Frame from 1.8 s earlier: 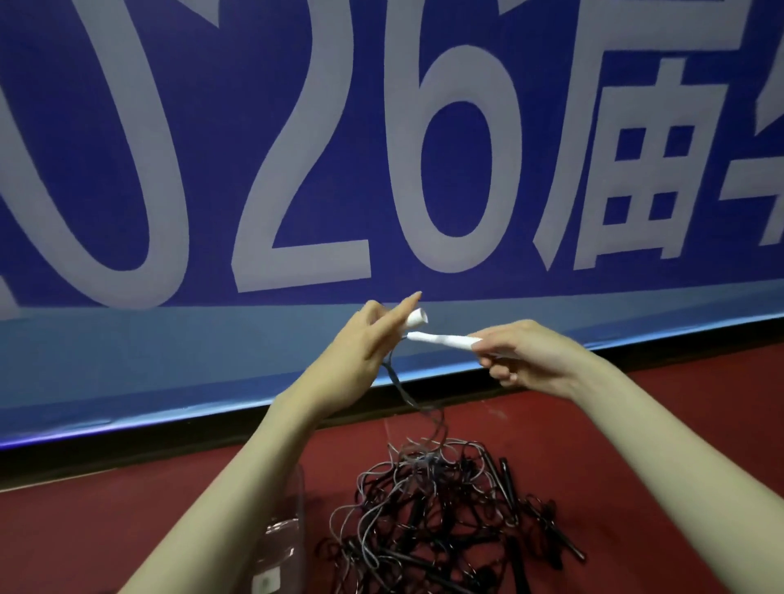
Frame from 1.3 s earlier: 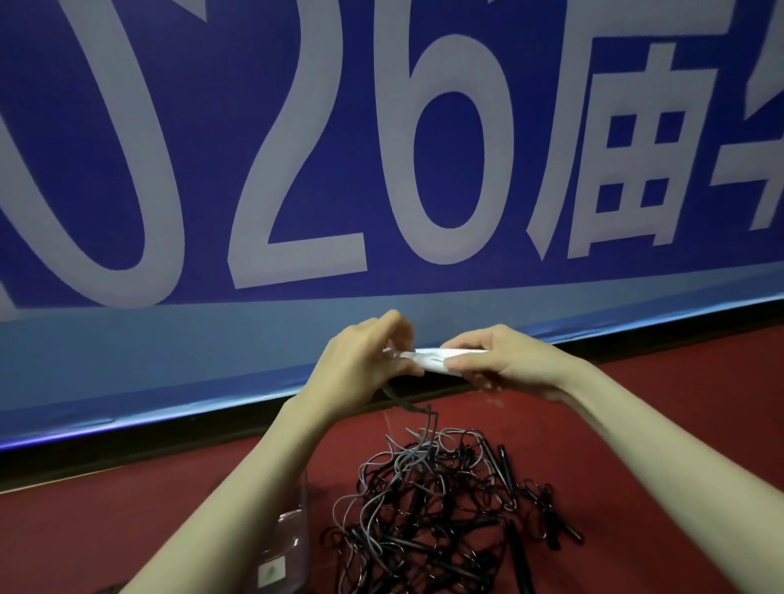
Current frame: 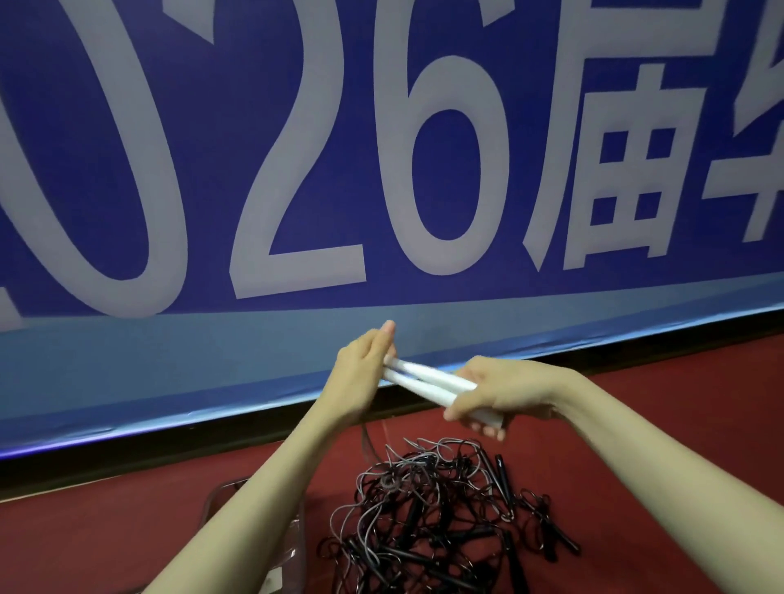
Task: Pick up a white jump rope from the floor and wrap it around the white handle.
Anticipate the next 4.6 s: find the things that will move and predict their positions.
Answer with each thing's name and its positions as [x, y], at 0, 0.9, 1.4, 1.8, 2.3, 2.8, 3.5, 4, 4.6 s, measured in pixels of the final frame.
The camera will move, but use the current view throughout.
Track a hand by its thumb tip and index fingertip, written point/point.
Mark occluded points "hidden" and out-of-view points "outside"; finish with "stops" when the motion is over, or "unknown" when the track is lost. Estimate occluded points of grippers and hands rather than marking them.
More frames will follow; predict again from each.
white-handled jump rope with gray cord: [439, 386] [498, 272] [494, 338] [423, 375] [471, 308] [509, 275] [544, 325] [506, 336] [481, 354]
left hand: [391, 324]/[392, 360] [368, 460]/[369, 455] [348, 296]/[345, 300] [363, 283]/[363, 288] [348, 310]/[357, 329] [435, 473]/[426, 481] [370, 370]/[374, 381] [336, 362]/[346, 369] [404, 363]/[398, 333]
right hand: [446, 418]/[449, 414] [489, 285]/[485, 295] [474, 367]/[479, 360] [408, 418]/[408, 396] [445, 335]/[460, 326] [473, 299]/[487, 291] [513, 340]/[524, 334] [501, 362]/[500, 355] [482, 378]/[487, 382]

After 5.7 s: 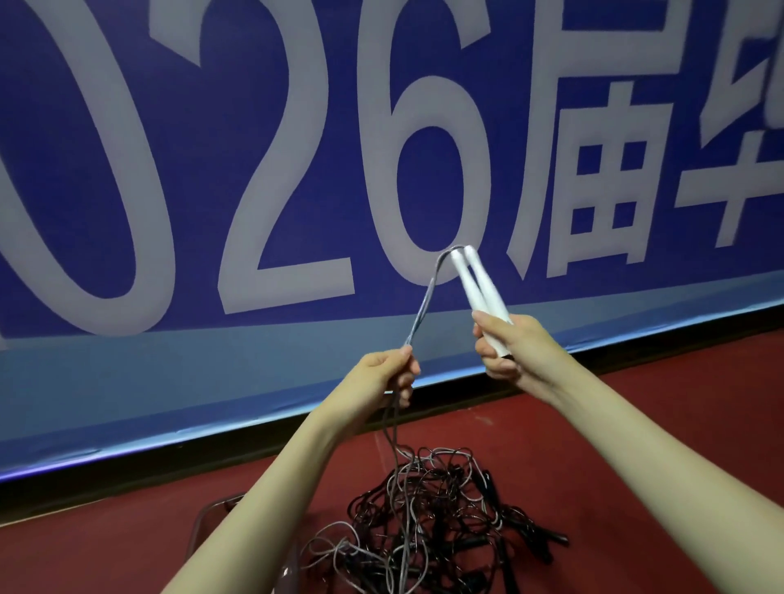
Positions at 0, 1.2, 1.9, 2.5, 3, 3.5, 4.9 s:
white-handled jump rope with gray cord: [484, 299] [440, 332] [389, 382] [379, 356] [379, 355] [376, 337] [385, 412]
left hand: [411, 348]/[417, 373] [370, 313]/[368, 325] [372, 331]/[359, 360] [341, 308]/[336, 344] [352, 310]/[343, 343] [388, 366]/[386, 385] [414, 367]/[405, 383]
right hand: [473, 314]/[479, 332] [432, 372]/[437, 378] [404, 402]/[397, 375] [403, 336]/[419, 351] [416, 334]/[425, 348] [417, 316]/[408, 331] [419, 393]/[428, 405]

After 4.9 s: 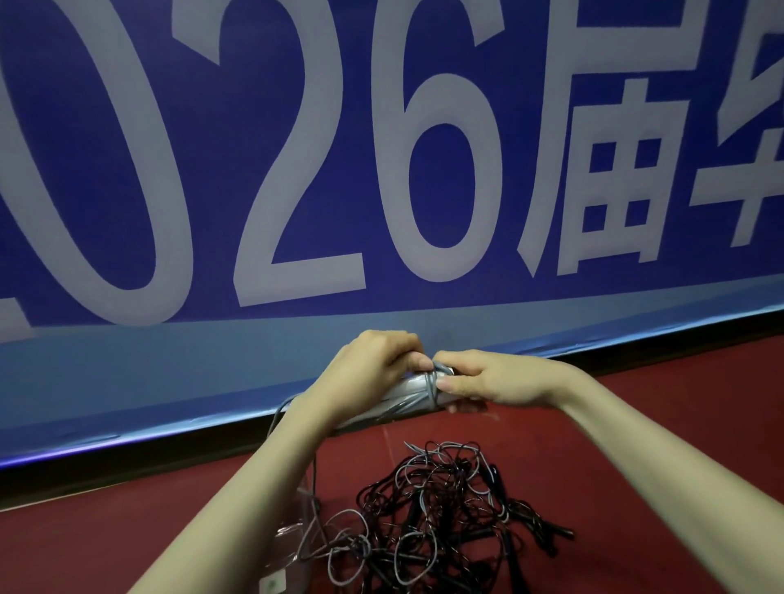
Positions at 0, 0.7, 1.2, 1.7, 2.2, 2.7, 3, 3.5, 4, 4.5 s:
white-handled jump rope with gray cord: [398, 399] [402, 316] [435, 289] [446, 303] [409, 389] [421, 409] [420, 416] [407, 348] [456, 274] [506, 270]
left hand: [426, 356]/[417, 372] [430, 330]/[432, 353] [439, 343]/[445, 354] [457, 350]/[440, 372] [411, 340]/[408, 354] [427, 354]/[419, 358] [423, 357]/[408, 364] [432, 349]/[426, 369] [448, 340]/[453, 352] [455, 342]/[459, 366]
right hand: [431, 381]/[440, 393] [446, 309]/[438, 322] [474, 296]/[468, 311] [480, 308]/[485, 320] [438, 371]/[460, 380] [450, 385]/[475, 388] [446, 391]/[471, 393] [450, 328]/[446, 348] [496, 279]/[484, 289] [541, 284]/[530, 294]

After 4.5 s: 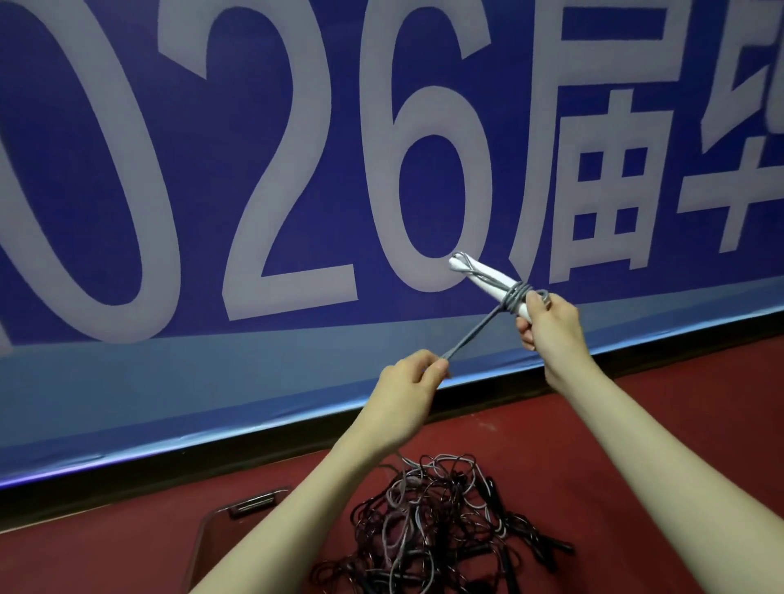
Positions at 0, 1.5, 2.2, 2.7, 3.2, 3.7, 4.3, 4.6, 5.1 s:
white-handled jump rope with gray cord: [495, 284] [396, 417] [397, 350] [460, 276] [474, 313] [444, 349] [432, 393] [426, 395] [436, 335]
left hand: [444, 359]/[449, 383] [397, 324]/[394, 351] [415, 376]/[418, 381] [440, 360]/[456, 377] [464, 374]/[439, 386] [438, 340]/[425, 344] [415, 347]/[423, 361] [422, 356]/[422, 380] [438, 346]/[449, 352]
right hand: [530, 297]/[520, 307] [440, 382]/[456, 400] [446, 334]/[445, 352] [503, 283]/[491, 294] [512, 309]/[508, 322] [478, 335]/[487, 342] [466, 362]/[490, 372] [465, 359]/[474, 371] [484, 317]/[472, 330]

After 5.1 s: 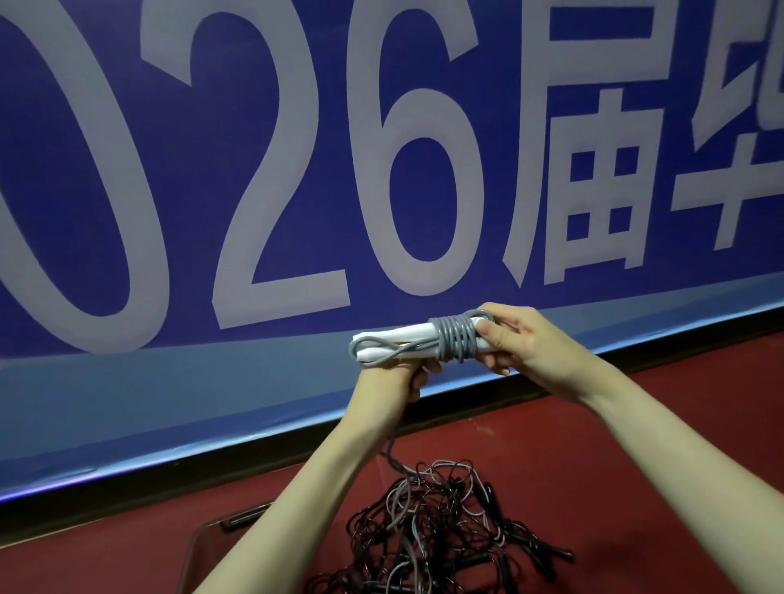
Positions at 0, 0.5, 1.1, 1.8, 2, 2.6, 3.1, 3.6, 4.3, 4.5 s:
white-handled jump rope with gray cord: [423, 342] [417, 332] [402, 318] [430, 342] [443, 334] [426, 394] [417, 406] [416, 347] [457, 334] [444, 357]
left hand: [425, 354]/[435, 359] [439, 340]/[441, 335] [415, 328]/[416, 348] [431, 380]/[416, 401] [439, 371]/[429, 401] [423, 359]/[416, 369] [416, 375]/[413, 386] [409, 366]/[423, 377] [443, 372]/[429, 386] [442, 391]/[424, 401]
right hand: [471, 323]/[459, 336] [464, 320]/[460, 328] [447, 317]/[442, 318] [468, 339]/[479, 342] [479, 334]/[491, 333] [462, 368]/[484, 385] [461, 370]/[474, 393] [463, 329]/[449, 347] [501, 324]/[495, 340] [482, 340]/[486, 354]

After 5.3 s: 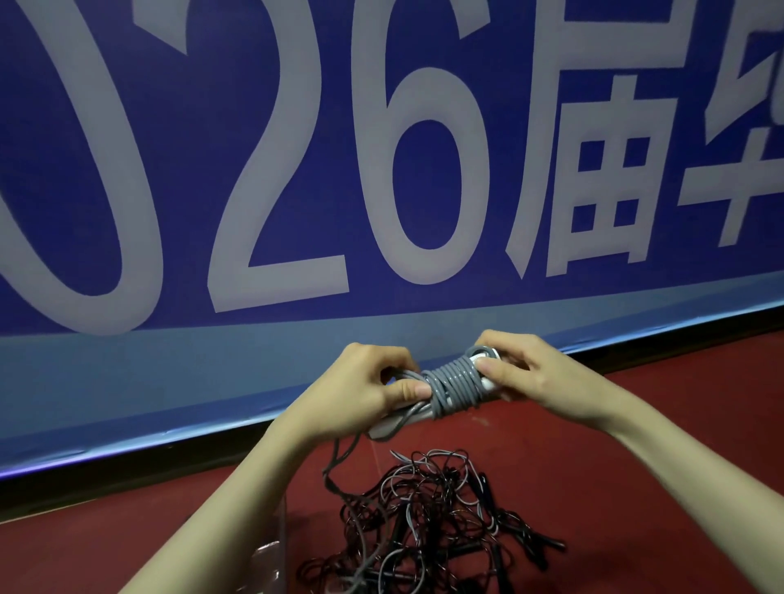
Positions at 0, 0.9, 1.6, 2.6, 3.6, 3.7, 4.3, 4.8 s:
white-handled jump rope with gray cord: [435, 392] [415, 356] [469, 342] [456, 392] [464, 331] [473, 331] [481, 350] [468, 374]
left hand: [430, 386]/[420, 390] [405, 321]/[418, 361] [476, 394]/[463, 406] [436, 360]/[440, 377] [456, 363]/[466, 392] [462, 373]/[451, 396] [472, 362]/[449, 374] [444, 365]/[425, 384]
right hand: [471, 362]/[477, 375] [469, 313]/[464, 338] [523, 301]/[539, 338] [472, 332]/[506, 353] [520, 298]/[517, 334] [530, 298]/[534, 330] [521, 307]/[545, 337] [494, 317]/[522, 341]

